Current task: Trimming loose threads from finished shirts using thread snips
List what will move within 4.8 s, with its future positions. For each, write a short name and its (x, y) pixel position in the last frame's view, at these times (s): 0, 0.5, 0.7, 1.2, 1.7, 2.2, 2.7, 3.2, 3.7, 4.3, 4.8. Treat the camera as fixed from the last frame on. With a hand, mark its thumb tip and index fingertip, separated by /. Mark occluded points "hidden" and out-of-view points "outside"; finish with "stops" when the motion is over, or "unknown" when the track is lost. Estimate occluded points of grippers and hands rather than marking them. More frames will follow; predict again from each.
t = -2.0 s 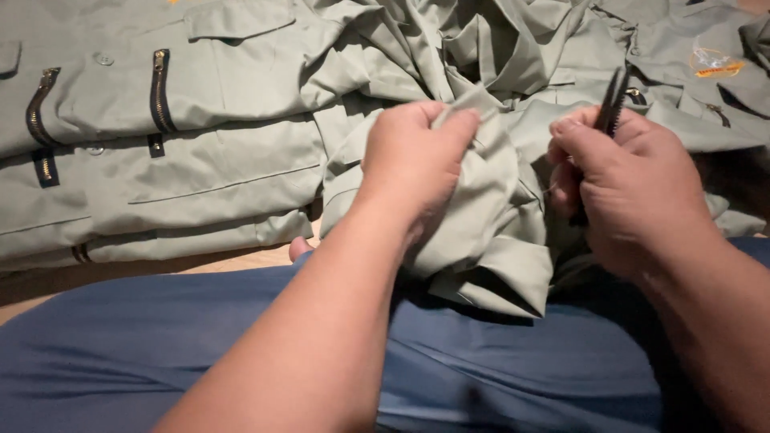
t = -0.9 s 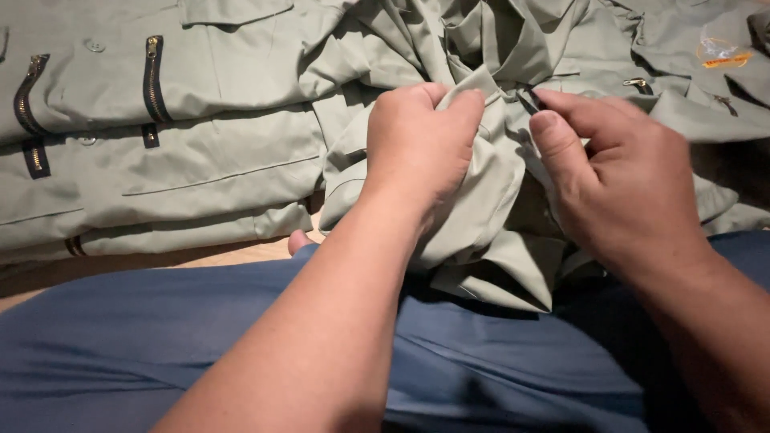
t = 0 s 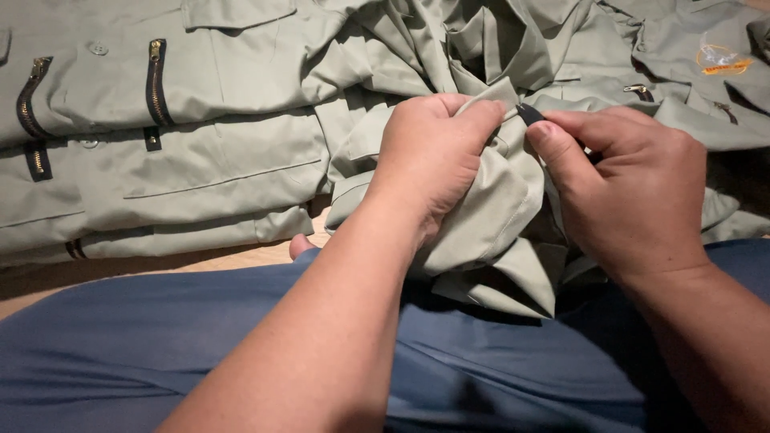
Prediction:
black thread snips: (539, 120) (569, 117) (646, 105) (708, 108) (586, 148) (575, 117) (661, 92) (620, 96) (603, 102) (611, 101) (481, 162)
sage green shirt: (481, 162) (477, 152) (486, 155) (502, 155) (493, 156) (482, 159) (505, 151) (499, 149) (491, 150) (487, 141) (475, 116)
left hand: (501, 107)/(455, 140) (531, 138)/(538, 160) (454, 122)/(467, 94) (429, 146)/(404, 137) (444, 117)/(459, 141) (462, 118)/(456, 160) (454, 141)/(412, 173) (467, 95)/(483, 97) (449, 93)/(459, 101) (444, 100)/(447, 107) (436, 108)/(444, 114)
right hand: (541, 129)/(541, 118) (540, 120)/(558, 160) (597, 102)/(595, 114) (666, 109)/(662, 111) (532, 129)/(532, 115) (525, 111)/(531, 128) (614, 80)/(635, 80) (538, 86)/(553, 88) (525, 94)/(558, 89) (528, 107)/(556, 93) (462, 168)/(461, 132)

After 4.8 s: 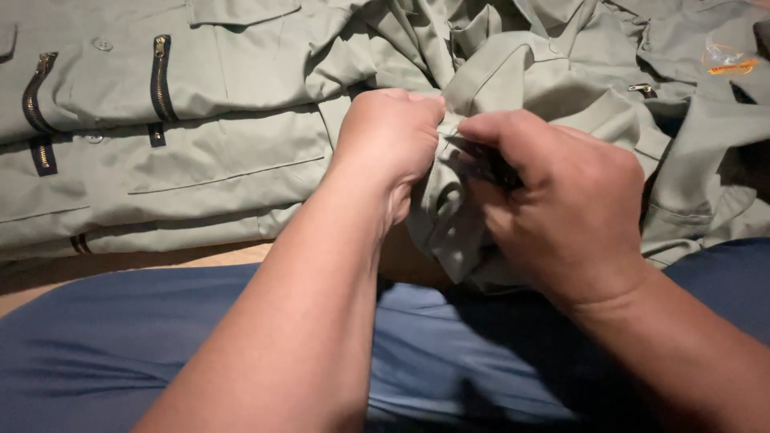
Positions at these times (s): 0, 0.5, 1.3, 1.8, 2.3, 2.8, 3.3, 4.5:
black thread snips: (487, 160) (530, 134) (632, 76) (678, 64) (614, 83) (655, 69) (659, 80) (585, 110)
sage green shirt: (481, 114) (472, 135) (512, 143) (500, 136) (501, 132) (504, 133) (487, 131) (479, 141)
left hand: (442, 106)/(450, 112) (428, 99)/(421, 120) (488, 158)/(465, 161) (415, 80)/(429, 99) (411, 70)/(417, 81) (410, 62)/(433, 74) (396, 99)/(399, 90) (401, 71)/(412, 96)
right hand: (468, 166)/(467, 131) (467, 163)/(498, 128) (565, 80)/(592, 78) (599, 62)/(634, 57) (563, 83)/(567, 106) (602, 52)/(609, 69) (576, 82)/(605, 61) (521, 125)/(547, 108)

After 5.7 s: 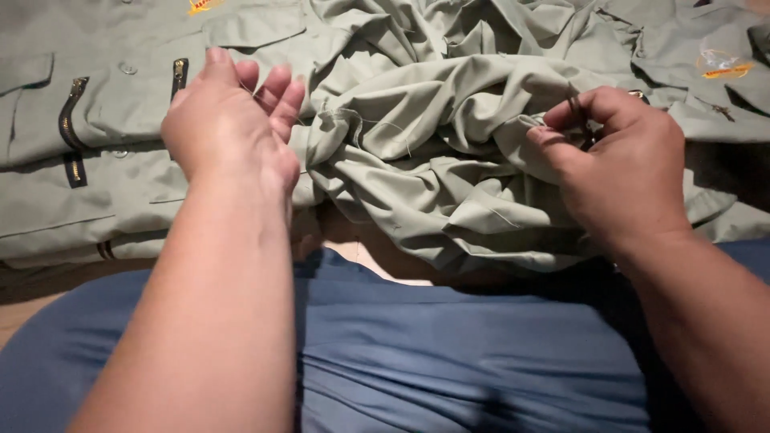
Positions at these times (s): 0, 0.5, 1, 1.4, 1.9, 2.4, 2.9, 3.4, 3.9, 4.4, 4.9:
black thread snips: (582, 120) (567, 139) (595, 112) (611, 114) (616, 117) (611, 106) (598, 97) (634, 94) (576, 118) (615, 97) (586, 108)
sage green shirt: (463, 144) (472, 141) (468, 125) (480, 141) (477, 144) (473, 145) (469, 154) (469, 150) (488, 150) (480, 158) (489, 162)
left hand: (213, 56)/(235, 64) (365, 155)/(377, 148) (535, 235)/(489, 163) (430, 99)/(455, 107) (373, 79)/(393, 80) (388, 101)/(399, 91) (347, 82)/(346, 113) (440, 175)/(423, 174) (526, 172)/(509, 123) (514, 133)/(457, 162) (514, 133)/(522, 131)
right hand: (535, 132)/(547, 130) (535, 145)/(540, 145) (578, 126)/(572, 104) (555, 102)/(567, 102) (568, 112)/(564, 114) (576, 105)/(584, 82) (536, 102)/(556, 98) (569, 103)/(589, 96) (514, 140)/(538, 122) (542, 105)/(555, 96) (536, 109)/(550, 130)

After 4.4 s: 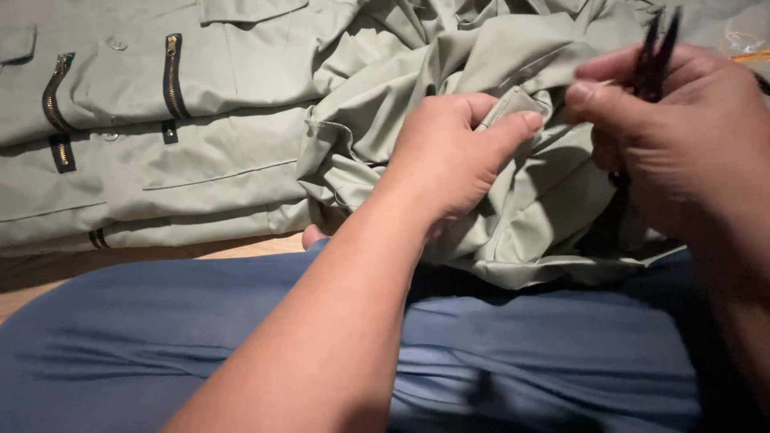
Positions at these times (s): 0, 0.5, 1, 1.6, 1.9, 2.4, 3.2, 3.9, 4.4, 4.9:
black thread snips: (650, 78) (617, 90) (597, 115) (558, 147) (550, 158) (569, 148) (589, 128) (668, 64) (675, 69) (588, 98)
sage green shirt: (499, 144) (506, 149) (494, 142) (502, 151) (503, 160) (512, 158) (511, 141) (526, 143) (504, 117) (497, 155)
left hand: (537, 117)/(474, 148) (539, 117)/(545, 115) (503, 105)/(506, 113) (519, 126)/(515, 127) (527, 129)/(523, 133) (534, 122)/(531, 126) (522, 169)/(504, 185) (618, 161)/(524, 142) (575, 103)/(519, 197) (531, 109)/(519, 122)
right hand: (567, 87)/(581, 77) (560, 91)/(575, 114) (564, 134)/(541, 124) (573, 147)/(568, 151) (567, 158)/(576, 165) (586, 145)/(592, 144) (572, 152)/(577, 174) (588, 105)/(627, 88) (586, 98)/(632, 87) (535, 134)/(545, 113)

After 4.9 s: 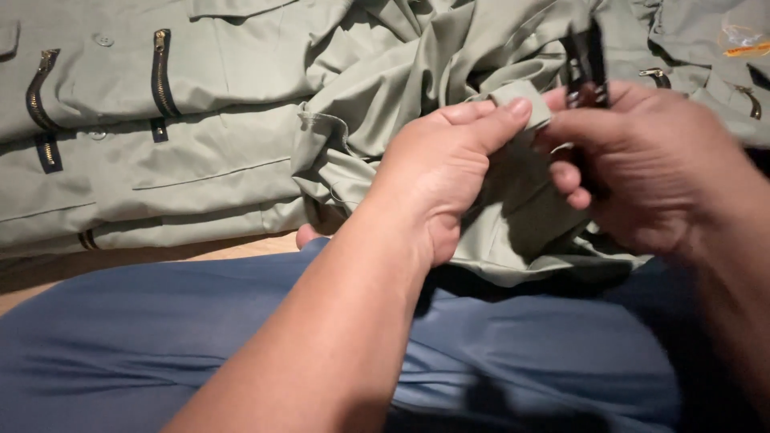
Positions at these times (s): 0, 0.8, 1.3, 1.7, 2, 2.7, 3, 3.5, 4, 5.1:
black thread snips: (586, 90) (630, 62) (594, 99) (577, 131) (591, 126) (588, 127) (607, 109) (574, 125) (570, 127) (570, 131)
sage green shirt: (493, 150) (499, 145) (506, 136) (489, 104) (487, 108) (483, 107) (483, 109) (483, 110) (485, 111) (480, 103)
left hand: (528, 102)/(516, 115) (525, 97)/(511, 112) (548, 95)/(541, 121) (559, 105)/(553, 130) (541, 88)/(541, 109) (540, 91)/(550, 106) (538, 98)/(541, 115) (558, 125)/(557, 123) (557, 130)/(556, 128) (546, 116)/(538, 115)
right hand: (532, 128)/(542, 107) (568, 91)/(573, 119) (604, 117)/(588, 123) (586, 155)/(588, 142) (599, 146)/(596, 131) (593, 135)/(586, 119) (618, 120)/(600, 132) (588, 142)/(587, 140) (589, 147)/(585, 145) (586, 153)/(580, 161)

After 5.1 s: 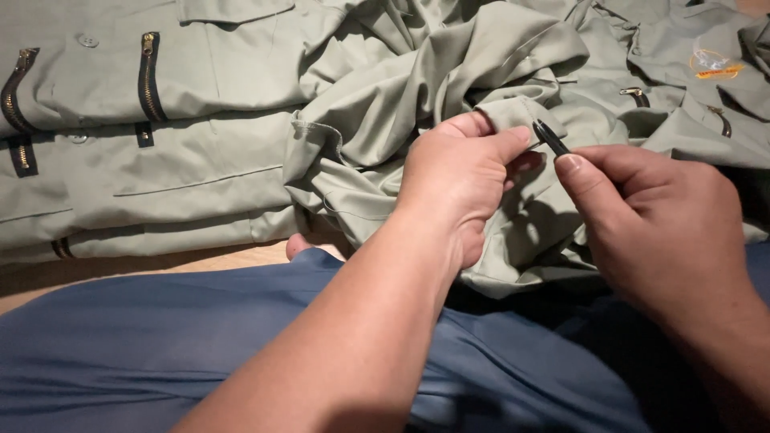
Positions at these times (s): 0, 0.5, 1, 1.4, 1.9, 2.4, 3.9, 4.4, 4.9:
black thread snips: (556, 144) (559, 143) (632, 129) (641, 129) (613, 138) (625, 132) (597, 152) (575, 151) (628, 133)
sage green shirt: (469, 114) (470, 118) (468, 132) (471, 130) (477, 134) (476, 119) (473, 121) (474, 124) (473, 142)
left hand: (533, 129)/(526, 128) (536, 128)/(528, 128) (540, 131)/(547, 156) (516, 130)/(500, 174) (548, 159)/(491, 166) (549, 170)/(527, 142) (535, 183)/(500, 172) (541, 165)/(501, 187) (436, 169)/(453, 194)
right hand: (571, 165)/(565, 173) (570, 160)/(565, 176) (574, 154)/(589, 161) (572, 153)/(614, 151) (568, 161)/(570, 156) (576, 145)/(566, 154) (569, 166)/(568, 166) (550, 174)/(579, 151) (601, 145)/(626, 110)

